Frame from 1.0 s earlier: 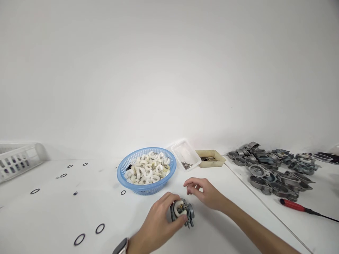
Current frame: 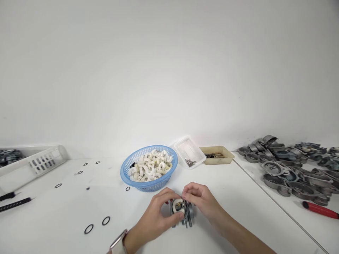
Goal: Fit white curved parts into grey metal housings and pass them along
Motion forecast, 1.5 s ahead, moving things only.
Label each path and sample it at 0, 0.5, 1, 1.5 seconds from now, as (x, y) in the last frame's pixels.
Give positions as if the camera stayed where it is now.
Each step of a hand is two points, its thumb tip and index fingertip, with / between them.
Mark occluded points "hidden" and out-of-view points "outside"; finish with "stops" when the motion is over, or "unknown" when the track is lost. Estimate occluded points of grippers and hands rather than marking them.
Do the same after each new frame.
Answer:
right hand: (181, 193)/(183, 195) (185, 204)/(182, 198) (186, 206)/(182, 196) (187, 207)/(183, 203)

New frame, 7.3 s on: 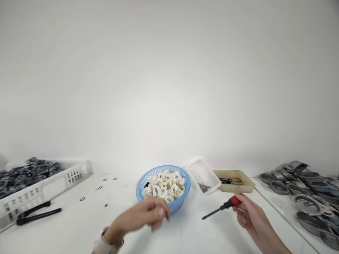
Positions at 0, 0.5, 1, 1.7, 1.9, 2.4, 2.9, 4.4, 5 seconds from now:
red-handled screwdriver: (225, 205) (225, 196) (220, 199) (220, 201) (220, 204) (222, 212) (224, 215) (216, 214) (212, 222)
small black plastic part: (147, 185) (147, 185) (147, 184) (155, 178) (176, 183) (197, 229) (195, 232) (194, 232) (189, 232)
left hand: (166, 206)/(168, 218) (151, 182)/(150, 177) (151, 183)/(150, 178) (162, 178)/(158, 178) (177, 185)/(174, 187) (195, 226)/(192, 227) (189, 216)/(188, 231) (192, 231)/(191, 233) (185, 230)/(189, 232)
right hand: (232, 189)/(233, 197) (236, 193)/(233, 196) (232, 195)/(230, 199) (233, 193)/(233, 203) (231, 193)/(231, 204) (229, 195)/(233, 208) (229, 196)/(233, 208) (226, 198)/(226, 207) (217, 205)/(222, 219)

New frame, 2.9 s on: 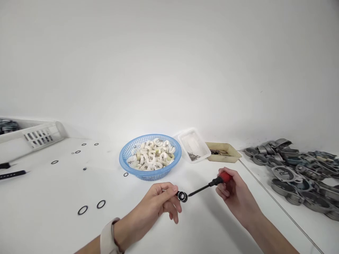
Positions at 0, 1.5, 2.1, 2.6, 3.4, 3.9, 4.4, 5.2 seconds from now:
red-handled screwdriver: (213, 183) (208, 183) (202, 189) (201, 185) (201, 187) (203, 188) (214, 177) (217, 179)
small black plastic part: (181, 196) (179, 194) (173, 194) (173, 194) (173, 194) (173, 194) (186, 196) (186, 196)
left hand: (178, 185)/(175, 198) (179, 197)/(178, 198) (171, 195)/(175, 196) (172, 196)/(174, 198) (172, 195)/(175, 199) (172, 195)/(176, 198) (151, 186)/(149, 185) (116, 183)/(113, 175)
right hand: (223, 167)/(224, 177) (223, 169)/(219, 177) (211, 175)/(212, 186) (210, 174)/(209, 177) (208, 175)/(209, 178) (212, 172)/(214, 178) (224, 165)/(224, 170) (224, 166)/(225, 170)

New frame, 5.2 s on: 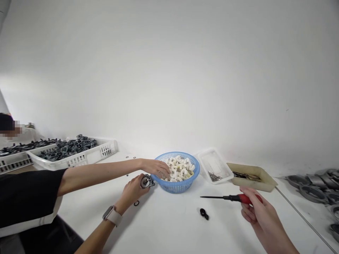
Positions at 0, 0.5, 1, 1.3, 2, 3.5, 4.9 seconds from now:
red-handled screwdriver: (232, 198) (230, 201) (231, 202) (233, 202) (231, 203) (182, 185) (181, 184)
grey metal housing with white insert: (147, 182) (181, 215) (188, 214) (187, 216) (187, 215) (184, 216) (184, 216)
left hand: (148, 187)/(147, 180) (184, 233)/(181, 209) (193, 226)/(192, 207) (190, 209)/(191, 214) (186, 207)/(188, 212) (191, 227)/(186, 212) (190, 224)/(183, 214)
right hand: (238, 185)/(242, 191) (237, 185)/(240, 191) (237, 184)/(243, 194) (237, 185)/(241, 192) (234, 185)/(241, 195) (179, 169)/(189, 180) (179, 167)/(188, 176)

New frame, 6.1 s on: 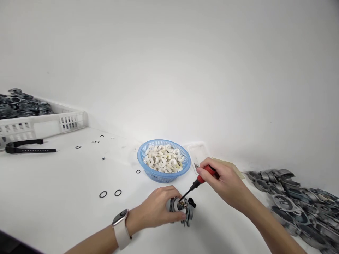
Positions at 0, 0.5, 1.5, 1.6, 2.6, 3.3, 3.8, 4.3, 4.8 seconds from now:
red-handled screwdriver: (197, 183) (195, 185) (192, 181) (192, 182) (192, 182) (212, 189) (206, 191) (202, 198) (202, 197)
left hand: (187, 217)/(182, 206) (187, 219)/(181, 206) (188, 216)/(180, 207) (188, 216)/(180, 207) (189, 217)/(183, 206) (186, 213)/(189, 201) (188, 214)/(189, 202) (186, 220)/(188, 200) (187, 226)/(186, 198)
right hand: (199, 168)/(202, 178) (197, 167)/(201, 177) (195, 165)/(198, 171) (195, 165)/(198, 171) (195, 166)/(197, 173) (225, 184)/(228, 194) (217, 189)/(219, 197) (211, 203)/(207, 200) (209, 202)/(206, 200)

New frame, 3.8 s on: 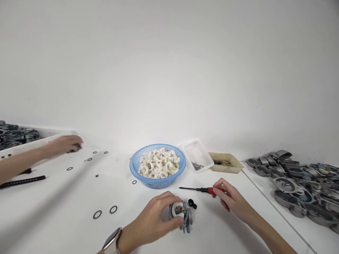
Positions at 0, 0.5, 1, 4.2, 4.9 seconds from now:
red-handled screwdriver: (203, 190) (201, 197) (202, 196) hidden hidden
grey metal housing with white insert: hidden hidden hidden (108, 188) (213, 199)
left hand: (184, 219)/(185, 205) (183, 226)/(184, 204) (184, 232)/(182, 202) (189, 240)/(183, 211) (184, 227)/(184, 205)
right hand: (213, 186)/(217, 193) (211, 201)/(207, 198) (210, 200)/(208, 198) (107, 204)/(102, 174) (213, 207)/(212, 196)

